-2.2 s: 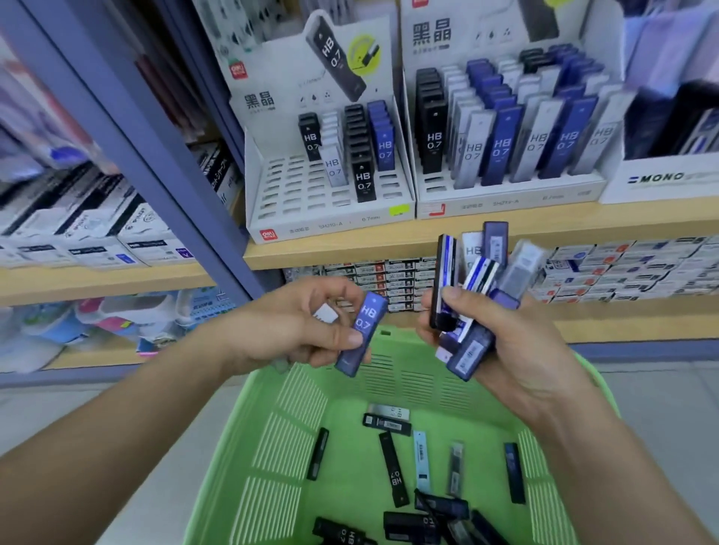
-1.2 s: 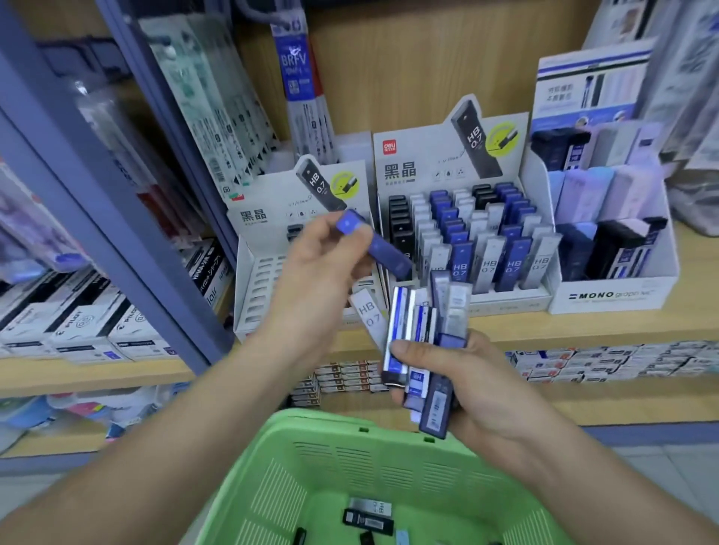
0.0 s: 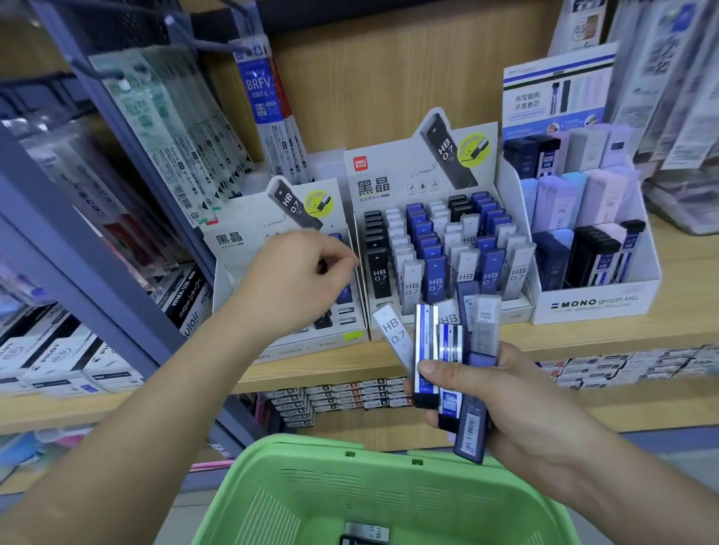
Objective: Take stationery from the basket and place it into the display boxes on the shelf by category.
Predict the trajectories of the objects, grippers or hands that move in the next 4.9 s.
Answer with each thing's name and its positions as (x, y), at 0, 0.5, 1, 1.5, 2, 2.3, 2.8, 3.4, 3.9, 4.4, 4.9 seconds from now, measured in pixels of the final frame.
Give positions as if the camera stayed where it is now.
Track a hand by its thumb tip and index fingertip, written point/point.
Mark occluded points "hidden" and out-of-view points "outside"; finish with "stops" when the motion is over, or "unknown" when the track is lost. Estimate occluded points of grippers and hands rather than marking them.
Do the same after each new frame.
short white HB 0.7 lead case: (395, 335) (270, 254) (289, 299) (286, 304) hidden hidden hidden hidden hidden hidden hidden
blue-and-white striped MONO lead case with black cap: (426, 355) (407, 362) (393, 372) (392, 369) (383, 363) (391, 369) (406, 274) (622, 190) (633, 247) (635, 254) (635, 254)
blue-and-white striped MONO lead case with black cap: (451, 374) (434, 371) (415, 373) (415, 371) (419, 349) (436, 327) (479, 303) outside outside outside outside
bunch of assorted lead cases: (465, 369) (447, 371) (428, 375) (427, 375) (435, 368) (452, 352) (497, 324) outside outside outside outside
left hand: (350, 256)/(357, 267) (256, 216)/(265, 215) (284, 291)/(284, 279) (281, 286)/(279, 283) (340, 289)/(345, 289) (389, 374)/(399, 349) (413, 260)/(391, 233) (606, 173)/(628, 167) (659, 228)/(653, 216) (682, 172)/(689, 173) (681, 184)/(696, 149)
right hand: (414, 372)/(414, 365) (400, 371)/(400, 360) (381, 381)/(387, 375) (381, 376)/(382, 366) (386, 369)/(392, 356) (406, 337)/(403, 335) (448, 290)/(437, 300) outside outside (716, 206)/outside outside

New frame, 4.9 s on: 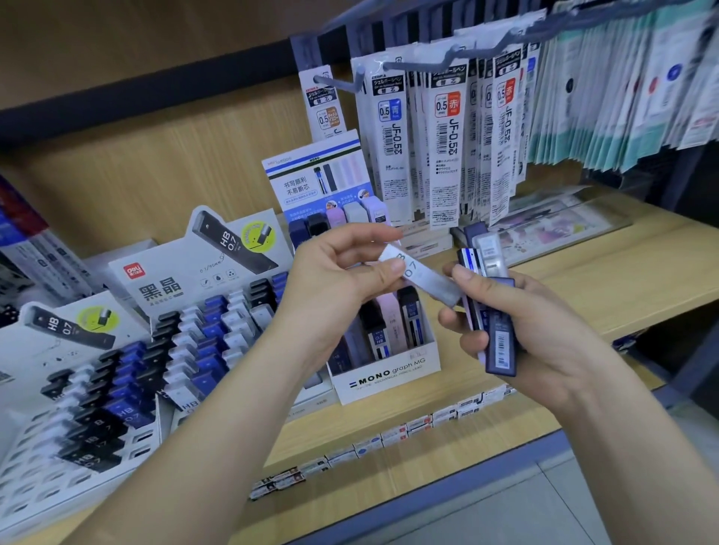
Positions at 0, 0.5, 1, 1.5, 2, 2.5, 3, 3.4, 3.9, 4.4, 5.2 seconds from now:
short white HB 0.7 lead case: (420, 275) (296, 252) outside outside (2, 503) (2, 503) (2, 503) hidden hidden hidden hidden
short blue HB 0.7 lead case: hidden hidden hidden hidden hidden hidden outside (24, 523) outside (57, 438) (118, 429)
blue-and-white striped MONO lead case with black cap: (474, 287) (423, 289) hidden hidden hidden hidden hidden outside outside (70, 529) (65, 509)
long translucent grey HB 0.7 lead case: hidden hidden hidden hidden hidden hidden hidden (66, 483) (28, 516) (145, 497) (142, 474)
bunch of assorted lead cases: (490, 298) (445, 299) (176, 434) (150, 495) outside (108, 524) (88, 528) (72, 528) outside (136, 510) (142, 489)
left hand: (401, 269)/(401, 238) (277, 222)/(284, 209) outside (9, 462)/(13, 455) (28, 456)/(29, 438) outside/(87, 515) outside/(86, 544) outside/(55, 470) outside (35, 423)/(37, 407) (106, 404)/(117, 401)
right hand: (451, 275)/(440, 268) (404, 269)/(405, 284) (109, 389)/(151, 400) (97, 477)/(111, 483) (9, 513)/(60, 520) (68, 456)/(84, 500) (26, 480)/(100, 508) outside/(32, 542) outside (76, 515)/(101, 498) (84, 515)/(109, 491)

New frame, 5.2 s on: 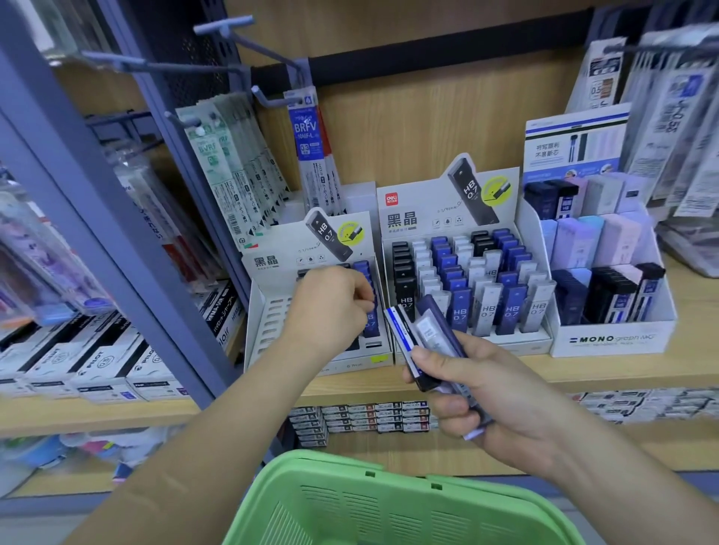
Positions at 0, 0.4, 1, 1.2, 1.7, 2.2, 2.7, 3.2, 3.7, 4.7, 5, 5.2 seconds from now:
blue-and-white striped MONO lead case with black cap: (411, 347) (439, 312) (585, 254) (665, 234) (682, 280) (693, 288) (693, 288) (693, 288) hidden hidden hidden hidden
lilac lead case: hidden hidden hidden outside outside outside (647, 237) (602, 205) (581, 209) (648, 270) hidden hidden
long translucent grey HB 0.7 lead case: (440, 346) (469, 324) (648, 263) outside outside outside outside outside (704, 265) (710, 253) (705, 248) (691, 244)
long dark blue HB 0.7 lead case: (452, 343) (483, 328) (664, 251) outside outside outside outside outside outside outside outside outside
bunch of assorted lead cases: (440, 357) (473, 336) (654, 265) outside outside outside outside outside (718, 262) outside outside hidden
left hand: (365, 297)/(372, 297) (440, 295)/(429, 320) (535, 251)/(535, 232) (600, 219)/(624, 206) (670, 258)/(675, 254) (673, 251)/(670, 265) (620, 217)/(620, 205) (586, 179)/(596, 169) (569, 185)/(588, 177) (662, 248)/(665, 251) (648, 268)/(654, 262) (660, 264)/(656, 264)
right hand: (404, 361)/(402, 354) (427, 330)/(426, 319) (588, 281)/(605, 265) (711, 273)/(713, 262) outside/(707, 258) outside/(714, 251) outside/(702, 260) outside/(709, 249) (695, 254)/(680, 252) (698, 256)/(694, 255) (693, 252)/(699, 258) (691, 253)/(699, 251)

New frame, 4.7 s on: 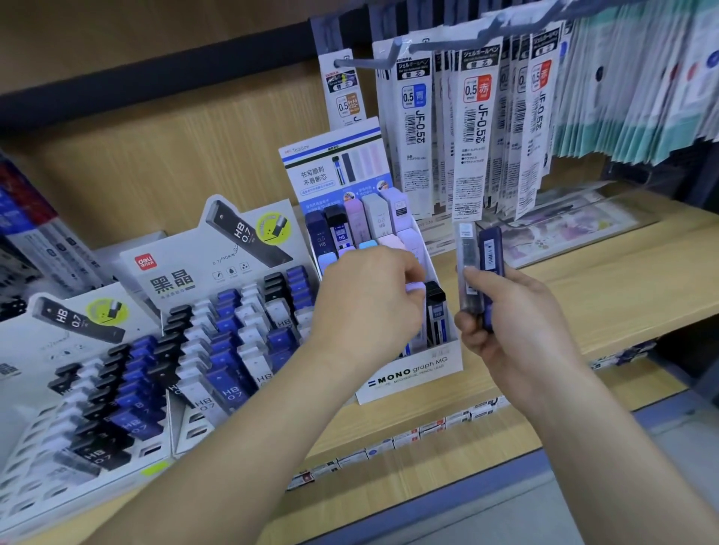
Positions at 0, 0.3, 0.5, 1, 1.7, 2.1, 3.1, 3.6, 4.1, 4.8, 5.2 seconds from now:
long translucent grey HB 0.7 lead case: (469, 267) (457, 265) (442, 266) (405, 288) (204, 344) (99, 376) (274, 317) (276, 321) hidden hidden hidden
long dark blue HB 0.7 lead case: (492, 275) (485, 272) (487, 270) (448, 285) (354, 345) (281, 397) (349, 349) (362, 344) (327, 369) (226, 311) (250, 300)
left hand: (419, 273)/(428, 273) (418, 294)/(424, 285) (422, 290)/(425, 288) (385, 268)/(378, 245) (170, 301)/(191, 300) (86, 339)/(83, 319) (282, 307)/(282, 291) (283, 310)/(286, 301) (278, 286)/(293, 293) (185, 268)/(195, 262) (220, 260)/(228, 254)
right hand: (459, 272)/(457, 271) (451, 271)/(453, 278) (443, 275)/(450, 271) (429, 275)/(412, 309) (345, 332)/(343, 317) (263, 375)/(257, 346) (341, 315)/(329, 302) (354, 305)/(342, 300) (316, 333)/(328, 307) (331, 336)/(308, 334) (288, 378)/(262, 312)

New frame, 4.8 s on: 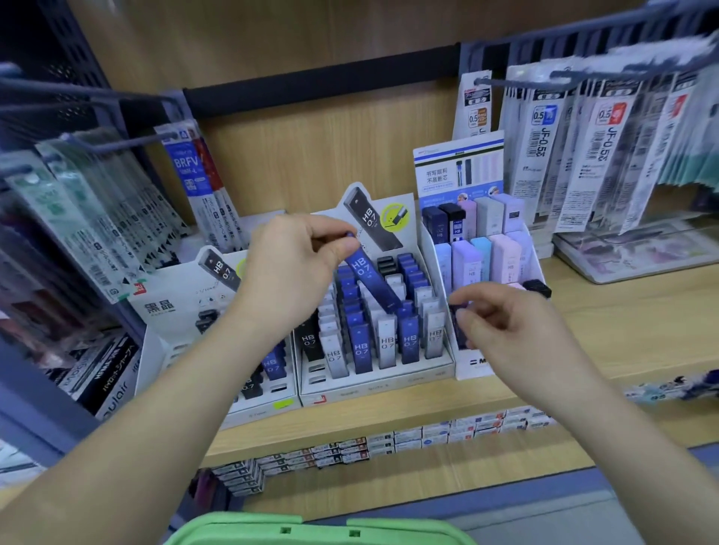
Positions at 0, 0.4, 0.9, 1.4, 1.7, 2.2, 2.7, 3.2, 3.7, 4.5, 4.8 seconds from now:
long dark blue HB 0.7 lead case: (371, 278) (385, 272) (399, 297) (395, 294) (311, 263) (301, 344) (309, 346) stops
left hand: (353, 236)/(359, 232) (375, 234)/(378, 231) (409, 276)/(407, 273) (404, 275)/(405, 275) (280, 223)/(289, 224) (292, 322)/(294, 313) (301, 328)/(306, 316) (284, 324)/(301, 317) outside outside outside
right hand: (458, 310)/(443, 304) (417, 340)/(399, 283) (429, 332)/(401, 287) (438, 324)/(408, 288) (420, 319)/(395, 303) (372, 390)/(355, 382) (372, 391)/(347, 369) (361, 398)/(338, 392) outside outside outside

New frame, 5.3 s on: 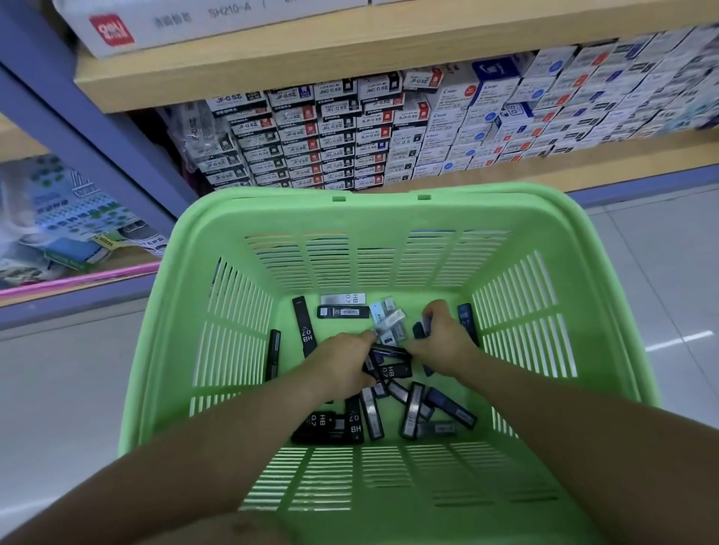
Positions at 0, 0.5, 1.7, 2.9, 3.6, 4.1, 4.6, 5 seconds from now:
bunch of blue, white and black lead cases: (393, 346) (411, 322) (436, 91) outside outside outside outside outside
blue-and-white striped MONO lead case with black cap: hidden hidden (331, 87) outside outside hidden hidden hidden
left hand: (376, 376)/(376, 337) (397, 315)/(404, 319) (271, 24)/(300, 13) outside outside outside outside outside
right hand: (410, 343)/(424, 321) (385, 297)/(383, 315) (367, 98)/(325, 106) outside outside outside outside outside

